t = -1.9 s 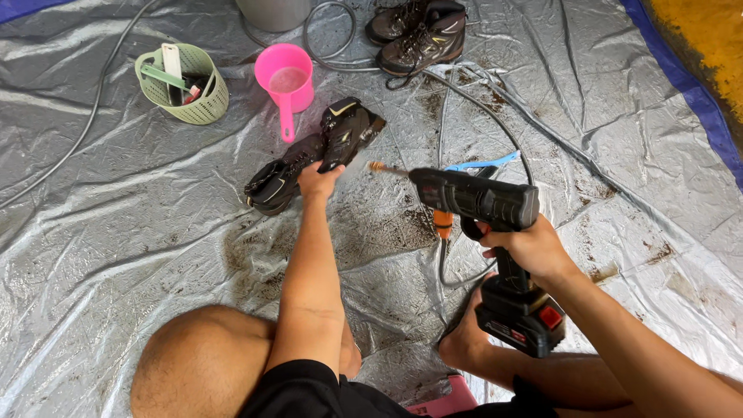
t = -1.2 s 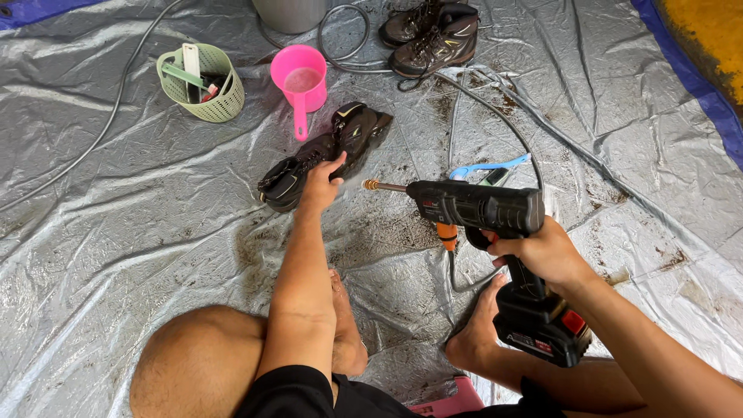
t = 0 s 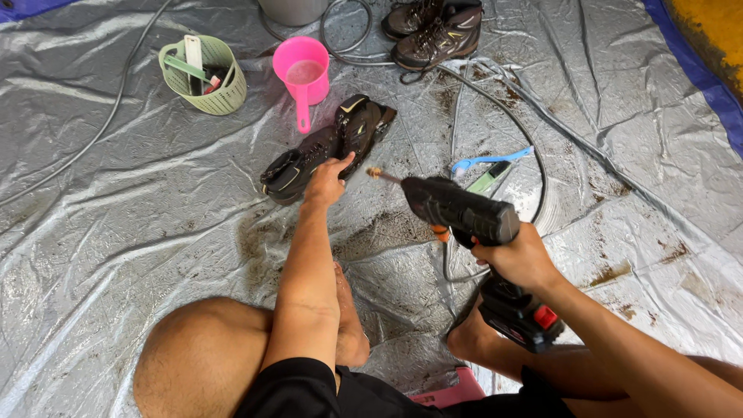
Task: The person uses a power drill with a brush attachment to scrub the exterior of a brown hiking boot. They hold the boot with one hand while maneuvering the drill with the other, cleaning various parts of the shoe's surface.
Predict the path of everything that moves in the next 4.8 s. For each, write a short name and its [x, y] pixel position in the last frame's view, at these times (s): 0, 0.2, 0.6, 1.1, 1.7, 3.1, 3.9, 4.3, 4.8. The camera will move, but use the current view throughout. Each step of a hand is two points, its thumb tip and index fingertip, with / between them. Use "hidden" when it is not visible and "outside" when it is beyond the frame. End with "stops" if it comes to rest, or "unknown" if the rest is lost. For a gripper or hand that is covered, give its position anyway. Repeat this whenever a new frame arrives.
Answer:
black cordless pressure washer gun: [470, 217] [471, 216] [477, 209] [494, 198] [492, 178] [454, 191] [467, 159] [480, 157] [483, 188]
dark brown hiking boot: [361, 128] [362, 127] [362, 126] [361, 127] [360, 126] [360, 133] [364, 110] [366, 117] [375, 144]
gray water hose: [515, 121] [516, 120] [517, 120] [517, 121] [518, 121] [497, 99] [546, 176] [544, 175] [514, 108]
left hand: [340, 182]/[355, 155] [340, 182]/[354, 156] [341, 181]/[356, 155] [339, 181]/[355, 155] [340, 181]/[356, 155] [326, 149]/[322, 135] [312, 146]/[311, 127] [318, 147]/[316, 130] [373, 118]/[376, 108]
right hand: [475, 249]/[479, 250] [473, 247]/[475, 248] [479, 237]/[481, 234] [487, 226]/[489, 219] [485, 208]/[487, 202] [469, 187]/[451, 184] [430, 188]/[429, 193] [440, 187]/[429, 186] [465, 207]/[454, 209]

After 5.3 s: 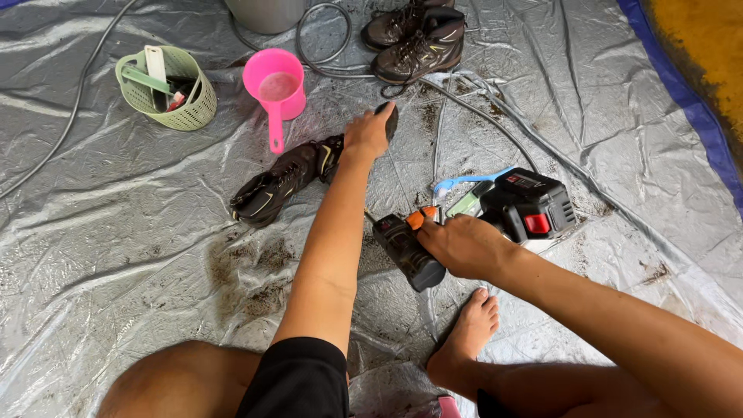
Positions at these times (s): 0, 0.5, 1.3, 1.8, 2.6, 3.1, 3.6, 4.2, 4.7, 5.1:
black cordless pressure washer gun: [476, 217] [463, 240] [485, 157] [637, 167] [692, 145] [571, 183] [511, 220] [509, 230] [510, 256] [517, 241]
dark brown hiking boot: [339, 151] [367, 153] [365, 154] [365, 154] [365, 154] [365, 154] [365, 154] [365, 154] [365, 154] [368, 149]
gray water hose: [506, 132] [491, 127] [422, 191] [513, 200] [324, 197] [290, 203] [344, 347] [240, 284] [221, 303] [225, 281]
left hand: [383, 135]/[392, 105] [350, 177]/[342, 191] [439, 194]/[435, 181] [472, 226]/[484, 242] [202, 299]/[155, 308] [186, 377]/[175, 377] [400, 235]/[379, 219] [438, 236]/[435, 234] [374, 197]/[364, 205] [364, 166]/[340, 166]
right hand: [448, 246]/[435, 241] [484, 246]/[466, 236] [468, 194]/[478, 182] [581, 214]/[598, 189] [642, 175]/[647, 165] [545, 220]/[551, 206] [487, 239]/[493, 234] [487, 243]/[491, 243] [488, 274]/[494, 275] [500, 267]/[501, 261]

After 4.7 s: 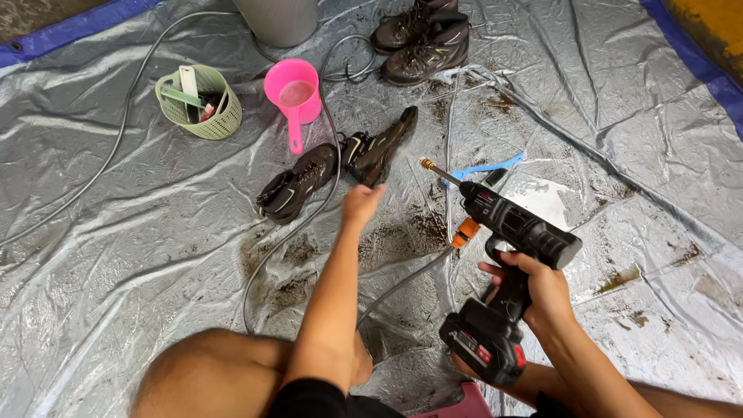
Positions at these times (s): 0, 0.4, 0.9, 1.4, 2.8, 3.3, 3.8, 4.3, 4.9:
black cordless pressure washer gun: [519, 235] [525, 220] [522, 218] [517, 218] [493, 223] [482, 231] [470, 238] [495, 203] [516, 162]
gray water hose: [252, 284] [255, 266] [253, 274] [254, 279] [247, 290] [245, 292] [244, 292] [249, 292] [258, 288]
left hand: [389, 191]/[380, 200] [380, 164]/[357, 166] [354, 167]/[338, 146] [345, 167]/[347, 138] [354, 186]/[350, 148] [344, 181]/[353, 149] [346, 182]/[353, 148] [356, 186]/[353, 149] [359, 184]/[355, 148]
right hand: [497, 253]/[505, 255] [509, 245]/[511, 240] [504, 244]/[506, 242] [497, 245]/[505, 237] [480, 254]/[486, 244] [473, 263]/[476, 253] [462, 271]/[465, 260] [485, 231]/[488, 222] [500, 193]/[507, 183]

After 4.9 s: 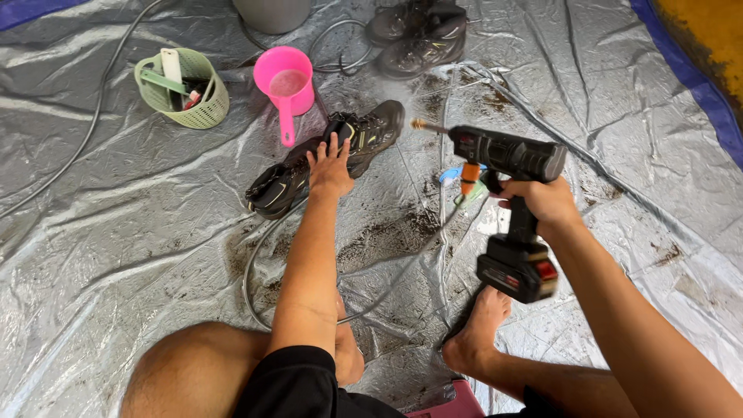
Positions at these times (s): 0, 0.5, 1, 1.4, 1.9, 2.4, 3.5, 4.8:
black cordless pressure washer gun: [513, 160] [522, 163] [519, 154] [517, 167] [522, 174] [521, 183] [519, 224] [488, 235]
gray water hose: [246, 288] [247, 287] [247, 285] [250, 279] [261, 275] [263, 263] [264, 281] [252, 286]
left hand: [350, 179]/[346, 141] [350, 178]/[344, 140] [349, 178]/[342, 138] [350, 179]/[344, 138] [354, 179]/[345, 137] [357, 179]/[349, 132] [358, 202]/[356, 159] [348, 191]/[353, 156]
right hand: [497, 192]/[504, 182] [507, 199]/[513, 186] [505, 189]/[508, 179] [499, 202]/[507, 189] [507, 207]/[511, 196] [511, 214]/[514, 206] [504, 255]/[507, 244] [486, 267]/[489, 261]

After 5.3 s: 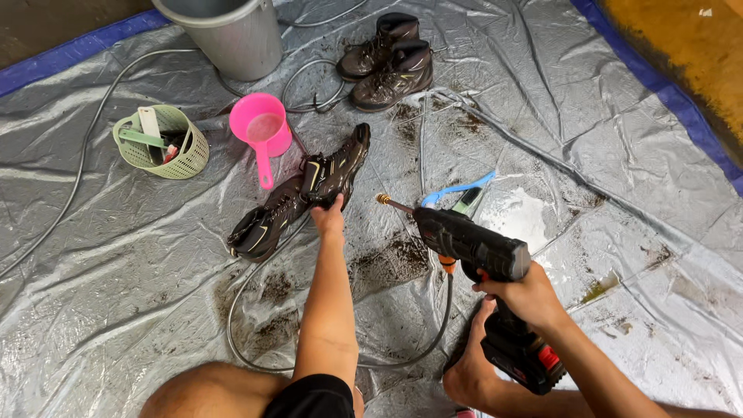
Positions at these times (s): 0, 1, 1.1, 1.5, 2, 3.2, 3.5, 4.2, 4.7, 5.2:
black cordless pressure washer gun: [479, 248] [473, 251] [468, 252] [470, 247] [474, 246] [482, 237] [482, 237] [489, 232] [497, 222] [497, 220]
left hand: [343, 195]/[324, 205] [322, 178]/[314, 200] [322, 181]/[313, 204] [335, 178]/[308, 202] [336, 191]/[312, 201] [340, 205]/[350, 190] [344, 204]/[349, 197] [335, 206]/[349, 179] [340, 199]/[355, 175] [341, 199]/[356, 175]
right hand: [473, 285]/[478, 281] [471, 288]/[474, 280] [468, 287]/[471, 280] [466, 284]/[469, 276] [471, 283]/[473, 277] [474, 271]/[477, 260] [476, 275]/[477, 265] [478, 269]/[483, 259] [484, 256]/[489, 249] [484, 254]/[488, 246]

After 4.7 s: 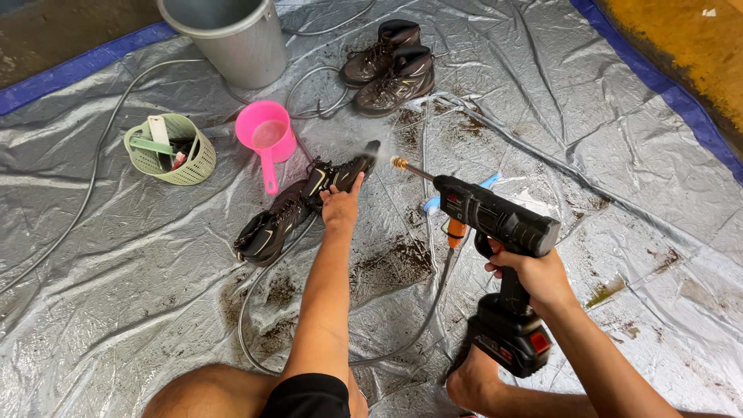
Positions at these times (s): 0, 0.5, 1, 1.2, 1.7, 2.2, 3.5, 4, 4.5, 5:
black cordless pressure washer gun: [499, 223] [499, 221] [497, 218] [498, 215] [491, 221] [485, 229] [451, 264] [456, 266] [443, 274] [446, 270]
gray water hose: [241, 337] [243, 334] [245, 332] [246, 332] [242, 334] [235, 347] [232, 355] [233, 355] [226, 360] [223, 353]
left hand: [344, 200]/[360, 176] [345, 200]/[361, 176] [345, 200]/[360, 175] [345, 200]/[360, 175] [345, 210]/[356, 178] [352, 241]/[346, 207] [359, 243]/[348, 216] [360, 242]/[347, 216] [356, 235]/[340, 202] [351, 245]/[345, 223]
right hand: [485, 257]/[491, 249] [486, 255]/[490, 247] [485, 251]/[489, 243] [485, 249]/[489, 240] [480, 252]/[485, 247] [477, 266]/[479, 259] [467, 308]/[468, 291] [466, 312]/[474, 293] [460, 314]/[467, 303] [462, 316]/[466, 301]

